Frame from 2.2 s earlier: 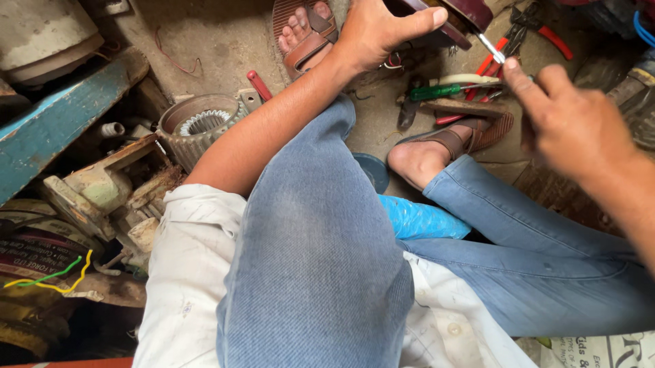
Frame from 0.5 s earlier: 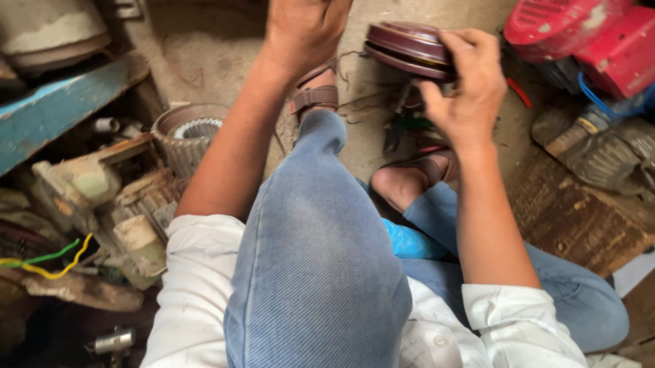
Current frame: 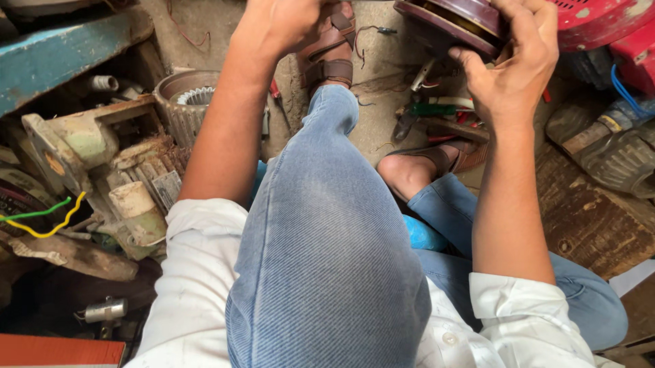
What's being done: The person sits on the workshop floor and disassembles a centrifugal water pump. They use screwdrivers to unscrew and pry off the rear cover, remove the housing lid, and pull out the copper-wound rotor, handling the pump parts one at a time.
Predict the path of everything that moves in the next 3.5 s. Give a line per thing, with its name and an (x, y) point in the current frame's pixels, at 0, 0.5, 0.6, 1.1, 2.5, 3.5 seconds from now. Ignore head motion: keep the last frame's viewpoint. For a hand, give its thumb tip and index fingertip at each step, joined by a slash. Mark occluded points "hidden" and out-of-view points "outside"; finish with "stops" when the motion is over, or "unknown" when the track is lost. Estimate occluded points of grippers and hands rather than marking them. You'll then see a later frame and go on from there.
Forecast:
maroon motor housing with copper-wound rotor: (448, 29) (448, 34) (448, 33) (447, 46) (388, 70) (449, 38)
round maroon motor cover: (463, 10) (459, 8) (458, 10) (461, 28) (406, 50) (462, 18)
large green-handled flat screwdriver: hidden (352, 7) (358, 8) (374, 2) (338, 13) (366, 5)
slim green-handled screwdriver: (440, 109) (440, 109) (440, 109) (440, 109) (426, 116) (515, 69)
left hand: (322, 13)/(330, 3) (357, 19)/(356, 8) (362, 19)/(364, 7) (370, 9)/(360, 7) (344, 15)/(341, 9) (400, 1)/(359, 9)
right hand: (465, 58)/(495, 12) (461, 56)/(499, 15) (462, 60)/(496, 22) (484, 81)/(519, 52) (401, 111)/(435, 73) (482, 75)/(517, 49)

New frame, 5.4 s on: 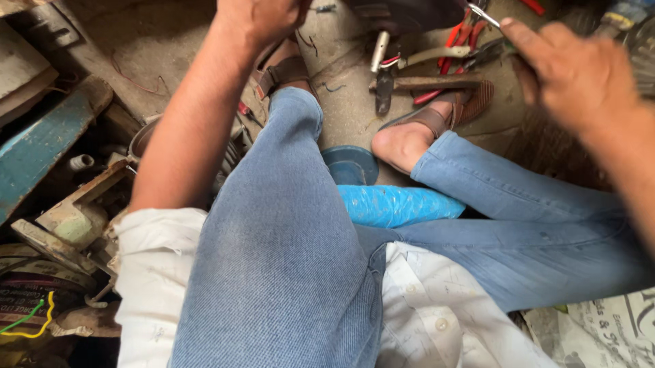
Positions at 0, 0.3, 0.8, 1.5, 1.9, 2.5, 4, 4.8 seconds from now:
maroon motor housing with copper-wound rotor: (409, 12) (363, 38) (362, 37) (358, 38) stops
large green-handled flat screwdriver: hidden hidden (294, 1) outside outside outside (247, 10) (261, 14)
slim green-handled screwdriver: (498, 25) (461, 44) (462, 46) (451, 54) (444, 62) (436, 77) (444, 66) (462, 51)
right hand: (514, 70)/(504, 28) (472, 58)/(457, 35) (461, 59)/(458, 38) (440, 62)/(468, 57) (426, 66)/(450, 61) (427, 84)/(446, 79) (433, 72)/(453, 67) (451, 56)/(473, 48)

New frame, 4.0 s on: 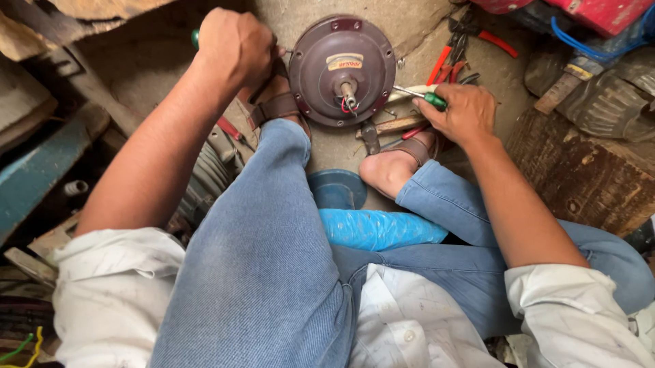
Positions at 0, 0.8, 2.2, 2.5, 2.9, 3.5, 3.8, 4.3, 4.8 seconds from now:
maroon motor housing with copper-wound rotor: (342, 72) (342, 72) (364, 79) (339, 63) (344, 64) (339, 46) (338, 43) (341, 52) (337, 56)
round maroon motor cover: hidden hidden (337, 92) (317, 86) (329, 97) (325, 76) (324, 71) (332, 86) (330, 90)
large green-handled flat screwdriver: (241, 44) (254, 48) (284, 42) (274, 43) (271, 56) (234, 34) (213, 51) (224, 64) (216, 42)
slim green-handled screwdriver: (427, 97) (443, 84) (424, 55) (394, 41) (409, 25) (384, 87) (384, 79) (397, 91) (395, 96)
left hand: (281, 51)/(256, 52) (258, 56)/(245, 49) (320, 100)/(315, 18) (312, 95)/(292, 26) (311, 95)/(287, 43) (240, 39)/(239, 26) (227, 52)/(219, 44) (224, 69)/(222, 61) (228, 46)/(238, 37)
right hand: (417, 102)/(435, 98) (433, 89)/(453, 81) (422, 40)/(404, 56) (381, 18)/(371, 36) (385, 22)/(393, 7) (359, 93)/(378, 60) (355, 88)/(379, 54) (363, 104)/(385, 71) (360, 109)/(381, 74)

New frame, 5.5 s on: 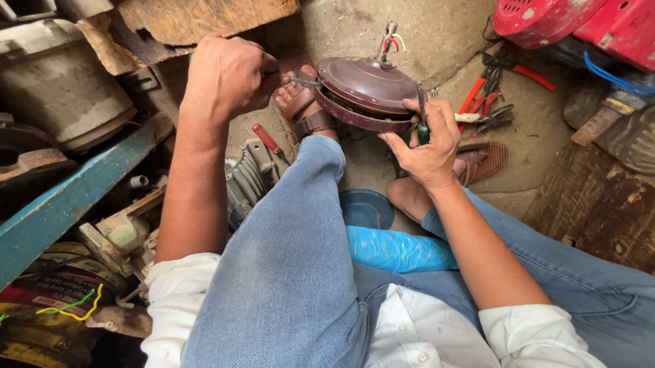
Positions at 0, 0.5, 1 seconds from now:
slim green-handled screwdriver: (423, 123) (422, 125) (471, 129)
right hand: (385, 133)/(409, 102) (382, 135)/(409, 104) (469, 142)/(463, 119)

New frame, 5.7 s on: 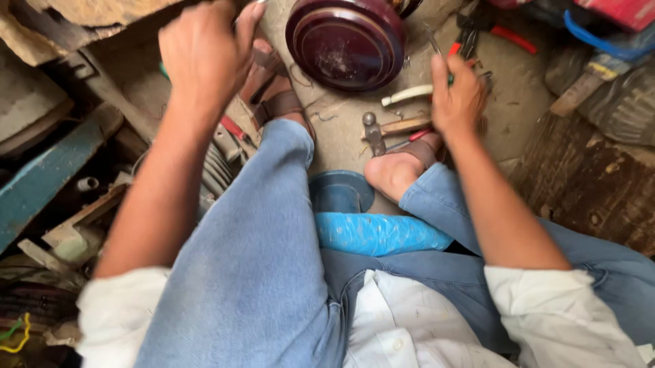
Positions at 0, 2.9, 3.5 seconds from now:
maroon motor housing with copper-wound rotor: (407, 6) (375, 12) (379, 34)
large green-handled flat screwdriver: (210, 39) (201, 68) (201, 68)
slim green-handled screwdriver: (444, 65) (441, 3) (431, 17)
left hand: (252, 8)/(236, 26) outside (344, 15)/(332, 10)
right hand: (428, 58)/(440, 67) (383, 6)/outside (364, 44)/outside

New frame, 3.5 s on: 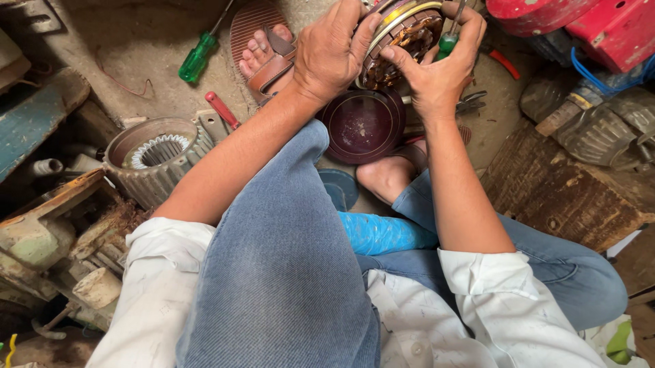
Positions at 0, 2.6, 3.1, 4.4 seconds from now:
maroon motor housing with copper-wound rotor: (401, 43) (395, 9) (357, 13) (397, 4)
slim green-handled screwdriver: (450, 36) (439, 77) hidden (407, 30)
left hand: (376, 19)/(363, 12) outside unknown
right hand: (384, 50)/(445, 15) (422, 70)/(440, 65) outside (400, 22)/(412, 13)

